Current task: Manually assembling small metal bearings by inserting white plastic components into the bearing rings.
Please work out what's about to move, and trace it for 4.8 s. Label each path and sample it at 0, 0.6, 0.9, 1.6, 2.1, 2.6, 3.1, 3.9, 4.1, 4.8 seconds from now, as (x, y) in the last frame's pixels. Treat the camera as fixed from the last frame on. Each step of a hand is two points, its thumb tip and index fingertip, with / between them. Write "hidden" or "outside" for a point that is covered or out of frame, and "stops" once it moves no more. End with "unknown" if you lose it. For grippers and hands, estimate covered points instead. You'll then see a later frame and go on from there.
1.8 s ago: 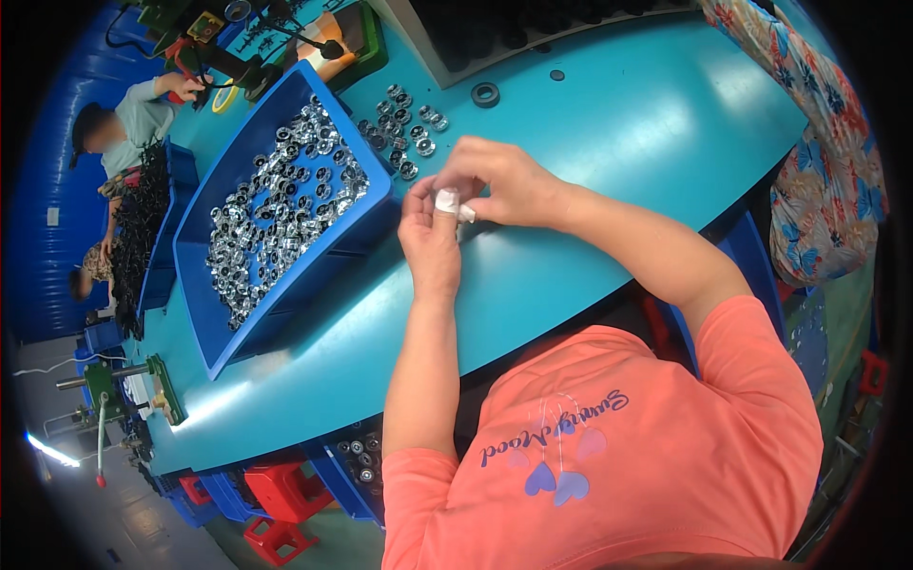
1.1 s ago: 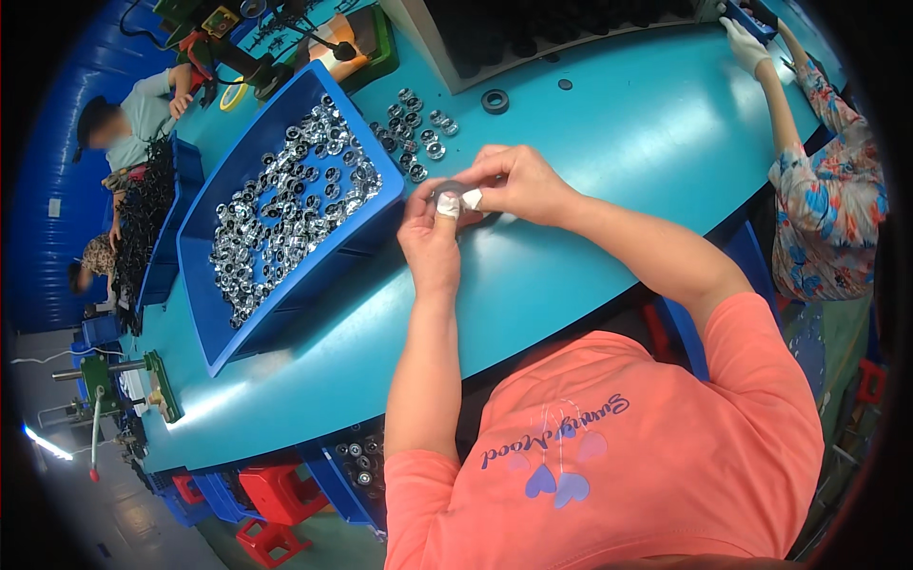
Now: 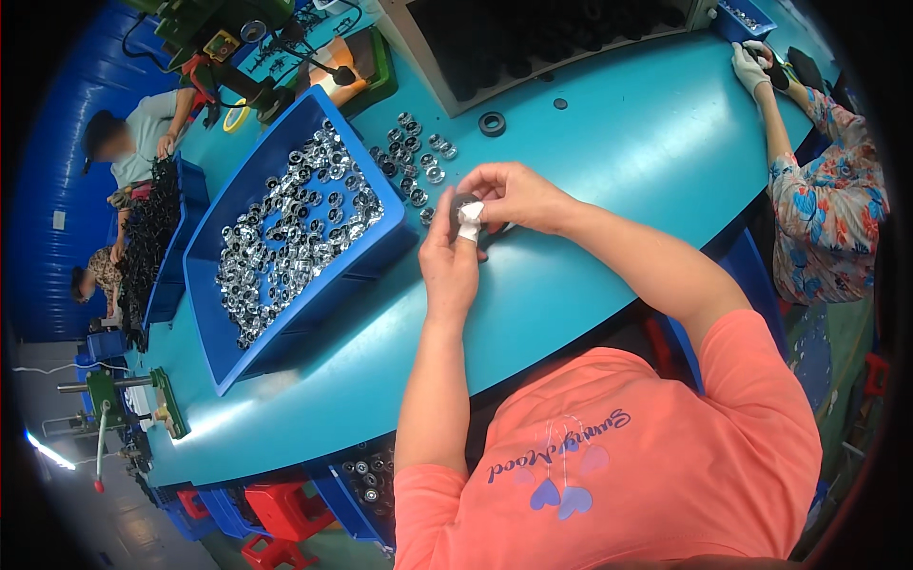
black rubber tire: (464, 209) (465, 210) (467, 210) (464, 209) (465, 214) (371, 496) hidden hidden hidden hidden
black rubber tire: (492, 124) (492, 124) (492, 124) (492, 124) (492, 124) (492, 123) (484, 205) (454, 225) stops
chrome wheel hub: hidden hidden hidden hidden hidden hidden (449, 156) (457, 155) (458, 155) (469, 205)
left hand: (473, 222)/(450, 188) (478, 225)/(450, 189) (477, 226)/(453, 191) (479, 221)/(454, 188) (486, 229)/(459, 203) (384, 493)/(358, 483) (479, 265)/(449, 221) (476, 239)/(447, 205) (447, 233)/(451, 212) (420, 228)/(456, 216)
right hand: (470, 210)/(463, 203) (469, 192)/(464, 202) (472, 216)/(466, 207) (470, 192)/(455, 186) (471, 194)/(458, 193) (502, 140)/(504, 111) (502, 230)/(475, 186) (459, 177)/(442, 159) (458, 165)/(449, 155) (468, 219)/(449, 212)

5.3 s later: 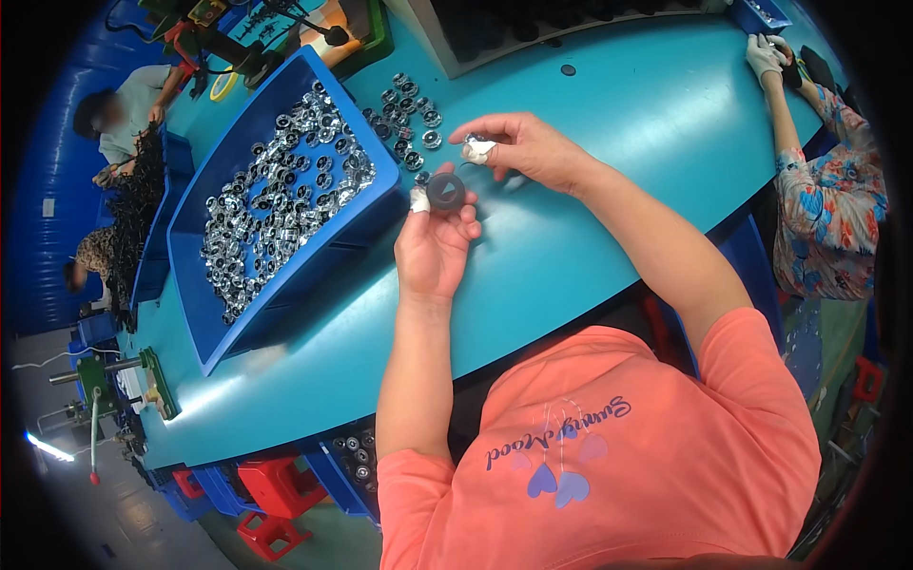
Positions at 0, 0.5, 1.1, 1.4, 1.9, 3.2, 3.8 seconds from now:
chrome wheel hub: (472, 148) (474, 159) (481, 182) (481, 181) (470, 154) (439, 192) (434, 201)
left hand: (412, 191)/(450, 169) (414, 191)/(443, 167) (439, 193)/(443, 175) (443, 196)/(451, 186) (424, 200)/(435, 183) (446, 190)/(443, 171) (438, 196)/(432, 179)
right hand: (472, 156)/(453, 145) (476, 168)/(457, 155) (468, 205)/(466, 198) (468, 207)/(465, 196) (474, 175)/(445, 144) (471, 196)/(446, 172) (462, 214)/(447, 194)

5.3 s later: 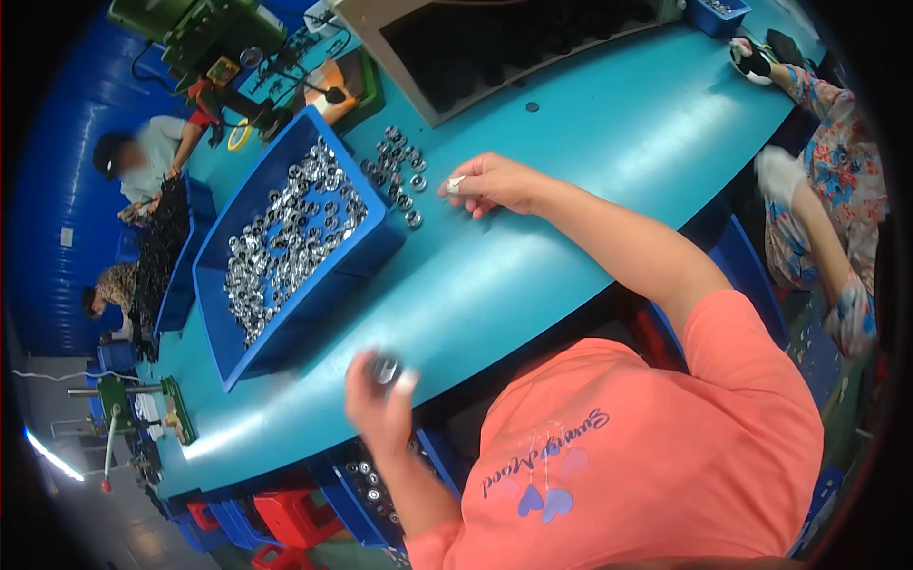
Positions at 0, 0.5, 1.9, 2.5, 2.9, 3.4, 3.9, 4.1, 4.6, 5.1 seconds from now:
bunch of black rubber tires: hidden hidden hidden hidden (477, 123) (493, 132) stops
black rubber tire: hidden hidden hidden hidden hidden (457, 169) (448, 204) stops
left hand: (407, 373)/(378, 351) (422, 375)/(408, 355) (528, 250)/(534, 233) (527, 246)/(535, 230) (522, 235)/(530, 220) (502, 225)/(505, 211) (425, 206)/(450, 183) (421, 209)/(445, 181) (434, 213)/(445, 179) (463, 209)/(431, 195)
right hand: (446, 188)/(442, 199) (438, 84)/(426, 80) (387, 37)/(378, 25) (415, 47)/(398, 32) (500, 139)/(471, 122) (510, 139)/(485, 119) (463, 212)/(425, 182) (467, 174)/(448, 147) (481, 167)/(469, 161) (449, 184)/(435, 192)

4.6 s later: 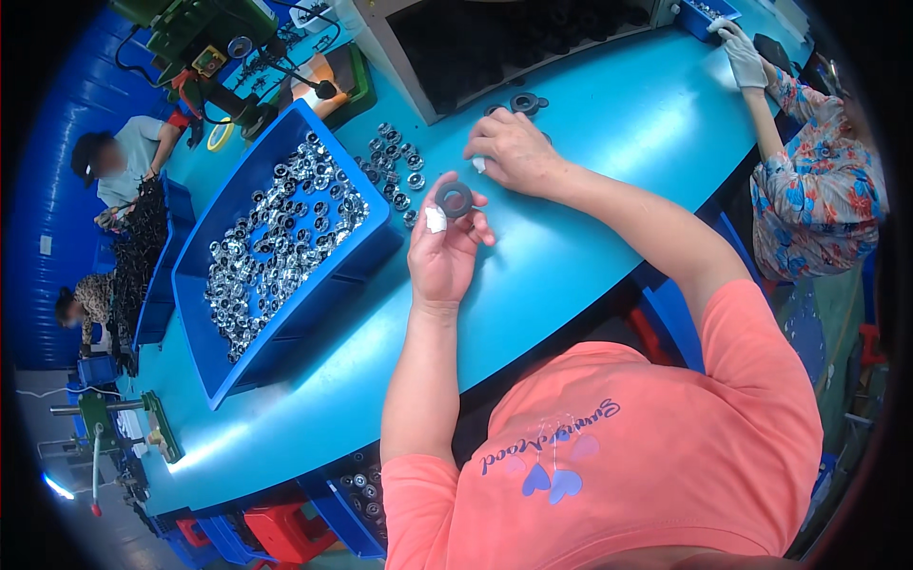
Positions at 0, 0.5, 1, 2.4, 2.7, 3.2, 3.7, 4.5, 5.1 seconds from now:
black rubber tire: (454, 199) (446, 205) (446, 205) (443, 193) (445, 193) (439, 202) (433, 203) stops
chrome wheel hub: hidden hidden hidden (416, 181) (416, 181) (434, 170) (454, 158) (449, 193) (431, 203)
left hand: (441, 210)/(451, 175) (468, 206)/(433, 192) (471, 207)/(433, 190) (448, 200)/(445, 200) (444, 204)/(445, 199) (417, 209)/(432, 198) (403, 209)/(428, 197) (422, 203)/(428, 189) (430, 200)/(428, 186)
right hand: (483, 164)/(471, 158) (454, 181)/(437, 189) (455, 189)/(439, 189) (457, 204)/(454, 202) (457, 202)/(455, 201) (434, 191)/(414, 171) (457, 175)/(447, 152) (458, 204)/(448, 186) (460, 200)/(443, 181)

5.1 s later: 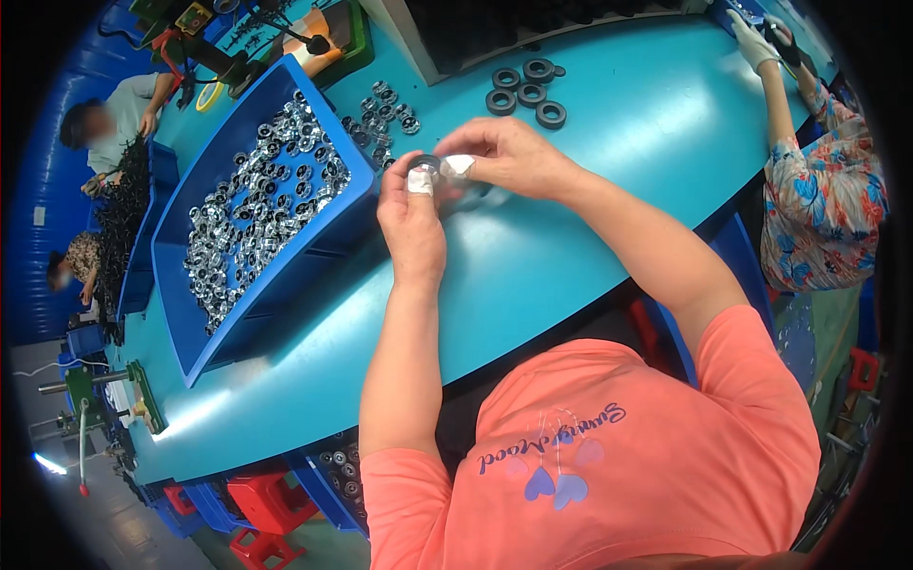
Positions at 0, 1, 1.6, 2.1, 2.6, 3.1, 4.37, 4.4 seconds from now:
black rubber tire: (425, 170) (430, 171) (442, 165) (461, 173) hidden hidden hidden hidden
chrome wheel hub: (425, 172) (430, 174) (445, 165) (463, 173) hidden hidden hidden hidden
black rubber tire: (501, 101) (501, 101) (501, 101) (501, 101) (500, 102) (444, 154) (440, 157) (434, 165)
left hand: (423, 168)/(423, 153) (430, 167)/(428, 147) (457, 178)/(425, 140) (473, 186)/(447, 148) (294, 204)/(249, 190) (196, 270)/(191, 254) (415, 308)/(393, 270) (419, 277)/(399, 241)
right hand: (458, 170)/(440, 148) (451, 174)/(440, 161) (448, 170)/(439, 155) (452, 133)/(445, 140) (505, 116)/(496, 85) (455, 172)/(443, 139) (455, 185)/(432, 122) (454, 189)/(429, 126)

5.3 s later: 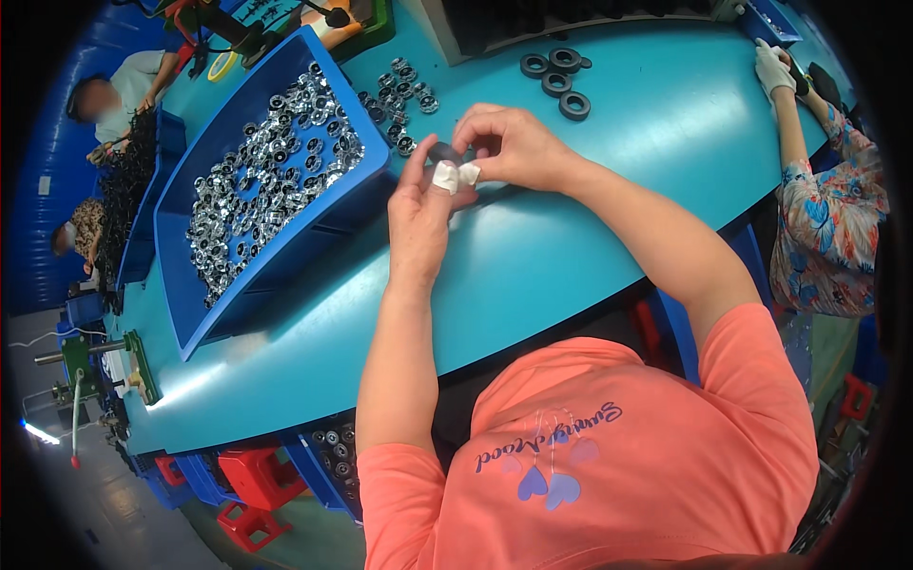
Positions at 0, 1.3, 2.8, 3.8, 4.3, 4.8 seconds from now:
black rubber tire: (445, 157) (442, 176) (429, 174) (438, 161) (455, 161) (457, 160)
chrome wheel hub: hidden (469, 103) (432, 180) (444, 163) (458, 161) (459, 163)
left hand: (450, 166)/(440, 143) (407, 171)/(451, 139) (439, 173)/(435, 150) (447, 167)/(427, 135) (472, 176)/(452, 136) (479, 177)/(455, 134)
right hand: (466, 177)/(456, 161) (464, 128)/(451, 102) (457, 178)/(443, 172) (458, 161)/(451, 161) (461, 161)/(459, 154) (463, 170)/(462, 152)

